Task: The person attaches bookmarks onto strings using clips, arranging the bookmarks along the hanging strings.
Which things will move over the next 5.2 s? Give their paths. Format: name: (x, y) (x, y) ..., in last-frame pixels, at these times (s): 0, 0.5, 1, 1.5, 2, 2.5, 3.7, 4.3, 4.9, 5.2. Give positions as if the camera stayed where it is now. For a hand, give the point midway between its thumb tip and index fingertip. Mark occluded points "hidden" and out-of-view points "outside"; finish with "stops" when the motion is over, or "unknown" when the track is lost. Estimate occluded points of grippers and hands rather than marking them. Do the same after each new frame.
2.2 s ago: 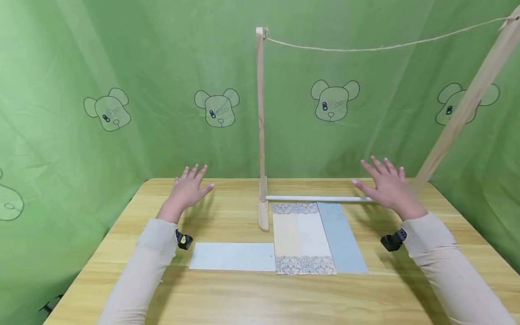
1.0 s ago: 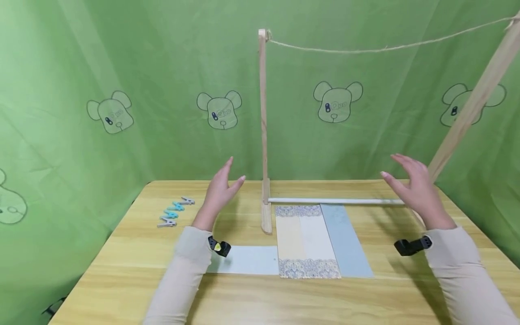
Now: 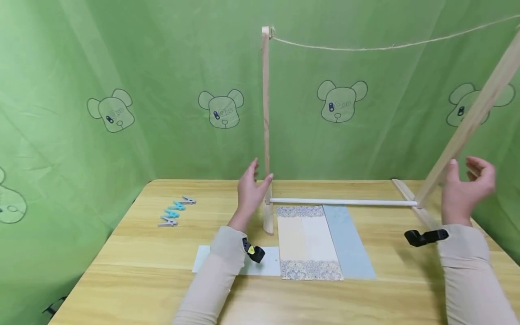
wooden rack with string: (344, 202) (343, 202) (344, 202) (333, 202) (314, 201) (297, 201) (283, 201) stops
left hand: (277, 166) (281, 167) (282, 168) (270, 169) (251, 169) (235, 169) (221, 170) (217, 172) (192, 197) (180, 209)
right hand: (470, 157) (457, 158) (453, 161) (438, 162) (414, 164) (394, 164) (378, 163) (378, 166) (384, 198) (378, 215)

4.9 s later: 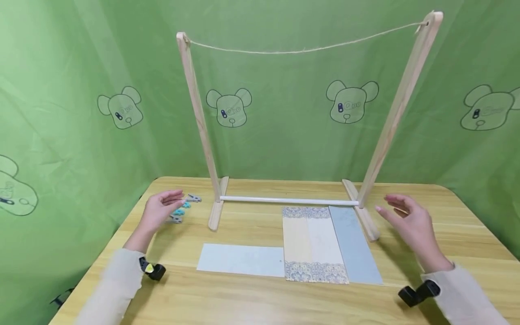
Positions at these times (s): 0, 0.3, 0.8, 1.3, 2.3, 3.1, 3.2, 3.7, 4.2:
left hand: (198, 195) (186, 207) (180, 214) (182, 214) (184, 216) stops
right hand: (393, 201) (386, 219) (371, 236) (367, 243) (362, 243) (364, 247) (364, 247) (365, 248) (373, 241)

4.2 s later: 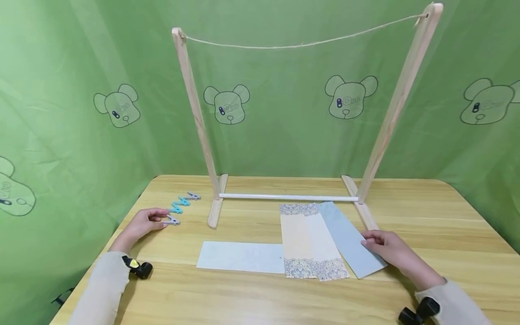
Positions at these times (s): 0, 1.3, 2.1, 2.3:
blue-grey bookmark: (352, 239) (374, 214) (362, 192) (360, 187)
grey clip: (171, 221) (190, 194) (232, 169) (240, 157)
left hand: (183, 217) (201, 190) (239, 163) (248, 150)
right hand: (373, 237) (402, 214) (400, 199) (397, 194)

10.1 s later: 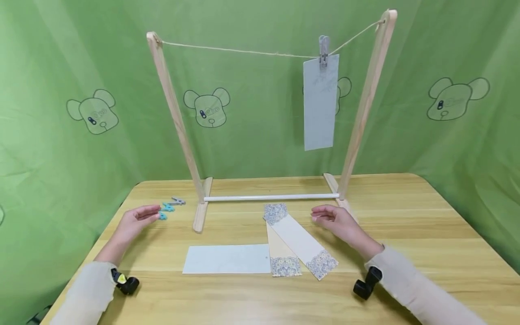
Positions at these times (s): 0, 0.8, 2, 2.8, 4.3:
cream bookmark with patterned ends: (300, 240) (299, 239) (298, 242) (299, 241) (296, 213)
turquoise clip: (162, 217) (162, 217) (166, 220) (168, 220) (172, 195)
left hand: (173, 208) (170, 211) (175, 217) (179, 215) (180, 190)
right hand: (325, 214) (315, 232) (313, 240) (314, 231) (319, 207)

